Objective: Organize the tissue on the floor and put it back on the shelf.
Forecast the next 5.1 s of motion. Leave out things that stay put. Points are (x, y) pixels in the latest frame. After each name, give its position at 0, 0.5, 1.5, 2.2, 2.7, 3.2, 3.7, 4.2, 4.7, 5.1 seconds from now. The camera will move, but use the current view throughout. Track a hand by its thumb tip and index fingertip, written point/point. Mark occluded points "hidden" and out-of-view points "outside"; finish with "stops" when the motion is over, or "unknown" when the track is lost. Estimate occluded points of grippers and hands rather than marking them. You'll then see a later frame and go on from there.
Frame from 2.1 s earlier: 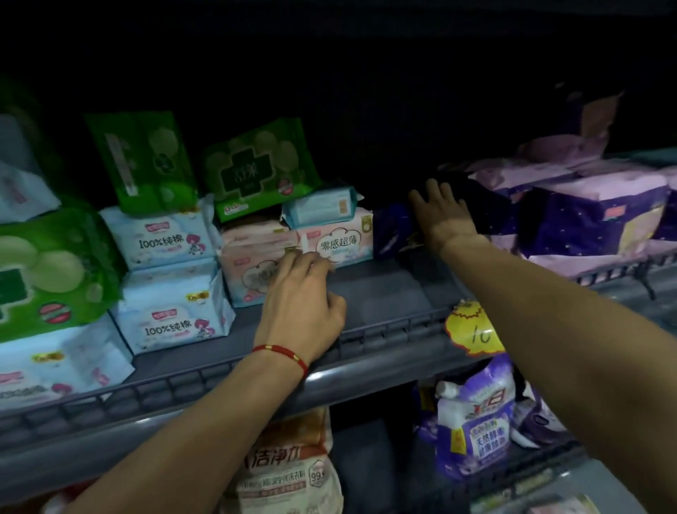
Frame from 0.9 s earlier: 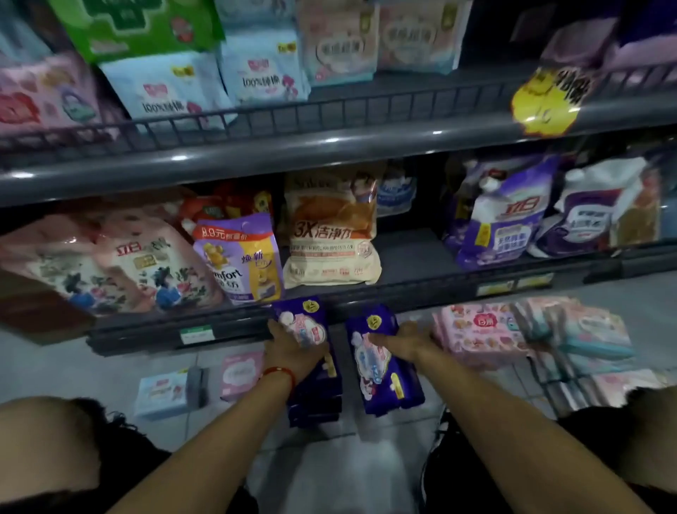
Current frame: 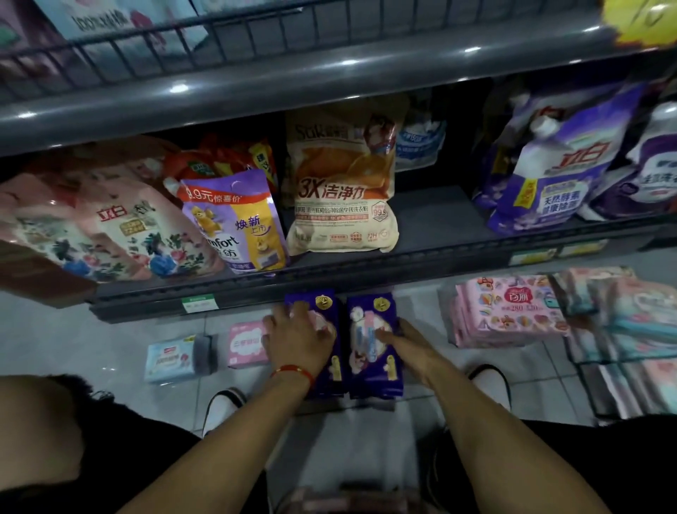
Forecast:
dark purple tissue pack: (315, 341) (318, 343) hidden hidden hidden (335, 354) stops
left hand: (324, 330)/(308, 307) (316, 352)/(295, 321) outside outside outside outside outside outside outside outside
right hand: (371, 332)/(378, 325) (381, 327)/(383, 326) outside outside outside outside outside outside outside outside

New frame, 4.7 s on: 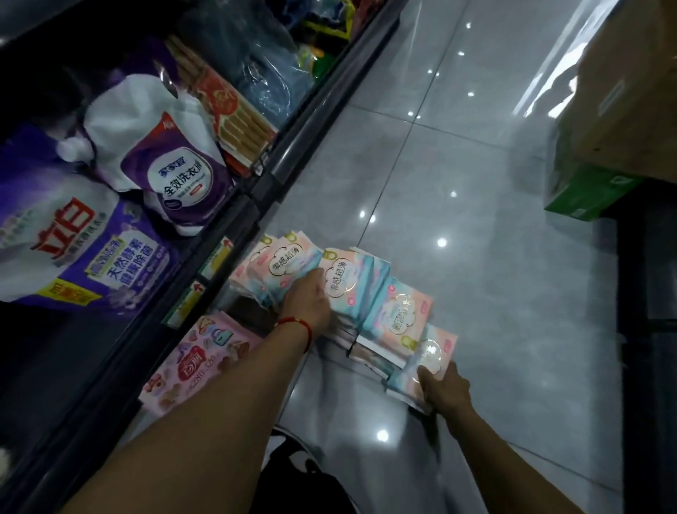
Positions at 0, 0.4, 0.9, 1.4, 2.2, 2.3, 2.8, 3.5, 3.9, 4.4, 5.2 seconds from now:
pink and teal tissue pack: (341, 280) (305, 281) (305, 281) (305, 281) (305, 281) (305, 281) hidden hidden hidden hidden hidden
pink and teal tissue pack: (423, 366) (421, 385) hidden hidden hidden hidden hidden hidden hidden hidden hidden
left hand: (320, 289)/(326, 284) (293, 296)/(287, 266) unknown
right hand: (418, 365)/(439, 365) (446, 353)/(452, 341) unknown

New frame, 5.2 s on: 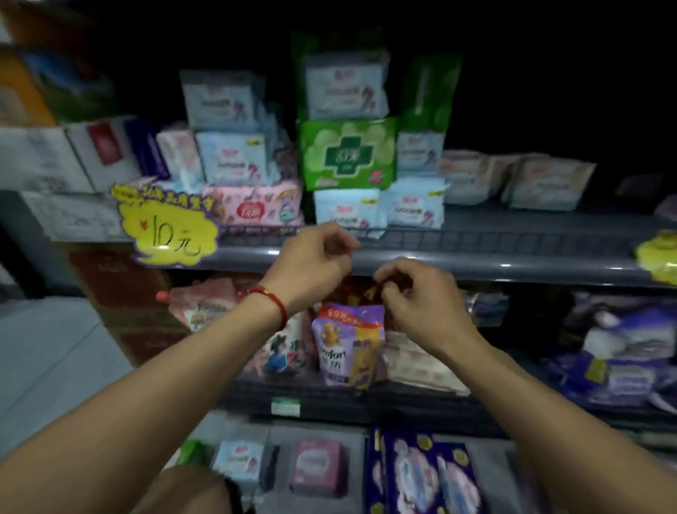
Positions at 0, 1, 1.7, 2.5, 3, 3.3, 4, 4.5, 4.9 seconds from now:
light blue tissue pack: (346, 87) (349, 76) (355, 254) (306, 383) (209, 455) (213, 474) (222, 513) stops
light blue tissue pack: (415, 203) (415, 203) (410, 199) (450, 344) (290, 423) (253, 436) (228, 459) stops
left hand: (344, 264)/(358, 254) (339, 90)/(312, 79) (343, 258)/(328, 248) (305, 376)/(290, 365) (199, 466)/(185, 469) unknown
right hand: (387, 286)/(375, 281) (369, 77)/(386, 69) (409, 214)/(426, 173) (462, 356)/(464, 315) (292, 423)/(311, 411) (258, 435)/(274, 421) (252, 429)/(260, 413) (328, 308)/(322, 293) (392, 204)/(402, 177)

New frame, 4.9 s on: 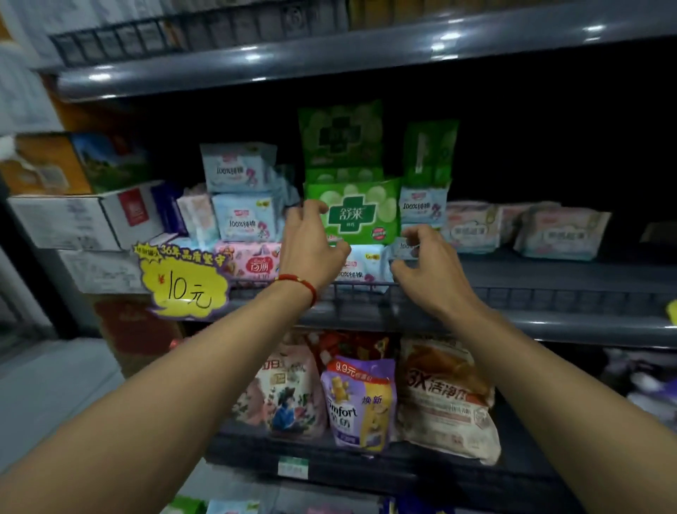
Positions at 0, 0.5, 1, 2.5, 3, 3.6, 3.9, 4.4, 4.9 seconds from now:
green tissue pack: (353, 212) (354, 212) (343, 226) outside outside outside stops
green tissue pack: (429, 154) (429, 154) (429, 154) (218, 451) (147, 492) outside stops
green tissue pack: (344, 175) (344, 175) (344, 175) (344, 175) (344, 175) (344, 175) (344, 175) (344, 175) (344, 194)
left hand: (343, 243)/(327, 209) (357, 210)/(323, 205) (339, 222)/(296, 228) (31, 507)/outside outside outside (138, 448)/(131, 423) (285, 267)/(282, 242) (333, 159)/(305, 154)
right hand: (393, 261)/(403, 234) (375, 212)/(390, 195) (417, 170)/(455, 142) (219, 451)/(245, 438) (152, 480)/(175, 472) (168, 476)/(177, 458) (197, 425)/(191, 427) (327, 269)/(317, 263) (360, 156)/(376, 159)

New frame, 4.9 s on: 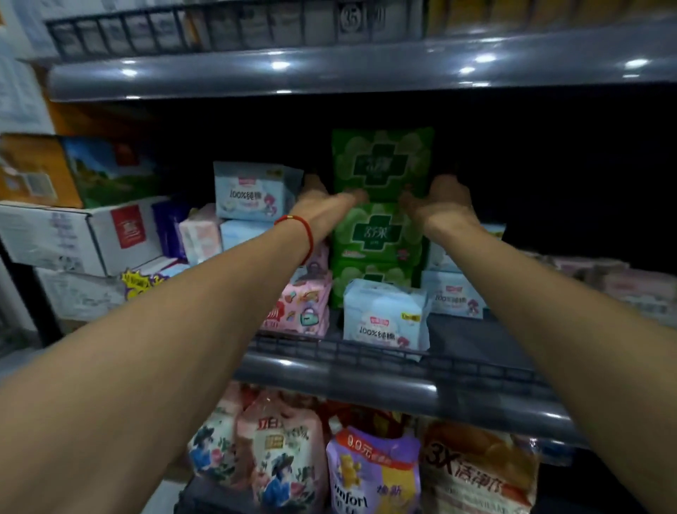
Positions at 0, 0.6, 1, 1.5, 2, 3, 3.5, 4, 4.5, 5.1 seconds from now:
green tissue pack: (381, 164) (397, 169) (449, 195) (249, 311) outside outside outside outside stops
green tissue pack: (378, 233) (384, 237) (418, 275) (227, 414) outside outside outside outside stops
left hand: (371, 193)/(335, 182) (349, 145)/(348, 177) (352, 191)/(363, 220) (112, 306)/(174, 340) outside outside outside outside (203, 505)/(174, 467) (382, 245)/(355, 210)
right hand: (403, 192)/(419, 195) (412, 196)/(450, 176) (455, 256)/(498, 212) (245, 401)/(334, 294) outside outside outside outside outside/(238, 468) (422, 272)/(427, 234)

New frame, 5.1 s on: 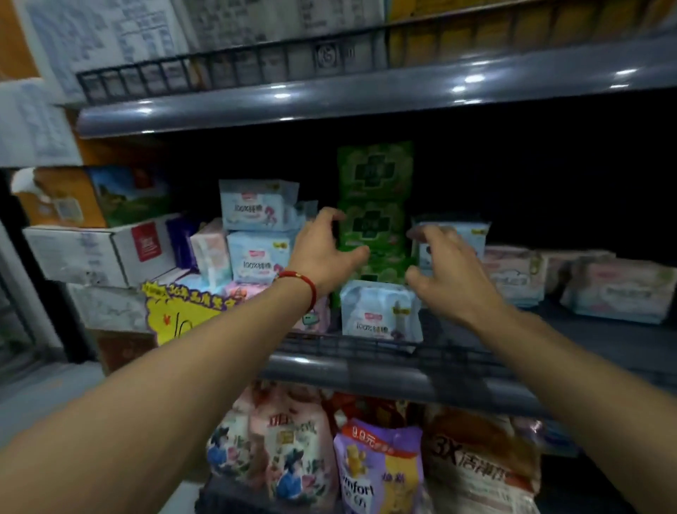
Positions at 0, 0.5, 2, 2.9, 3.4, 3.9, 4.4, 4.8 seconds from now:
green tissue pack: (374, 171) (375, 170) (365, 168) (135, 510) outside outside outside outside
green tissue pack: (372, 224) (371, 225) (378, 254) outside outside outside outside hidden
left hand: (370, 247)/(345, 216) (374, 193)/(355, 184) (344, 189)/(322, 199) outside outside outside outside (238, 455)/(226, 428)
right hand: (407, 268)/(411, 235) (372, 200)/(401, 183) (396, 188)/(411, 186) (169, 476)/(221, 463) outside outside outside (284, 446)/(271, 441)

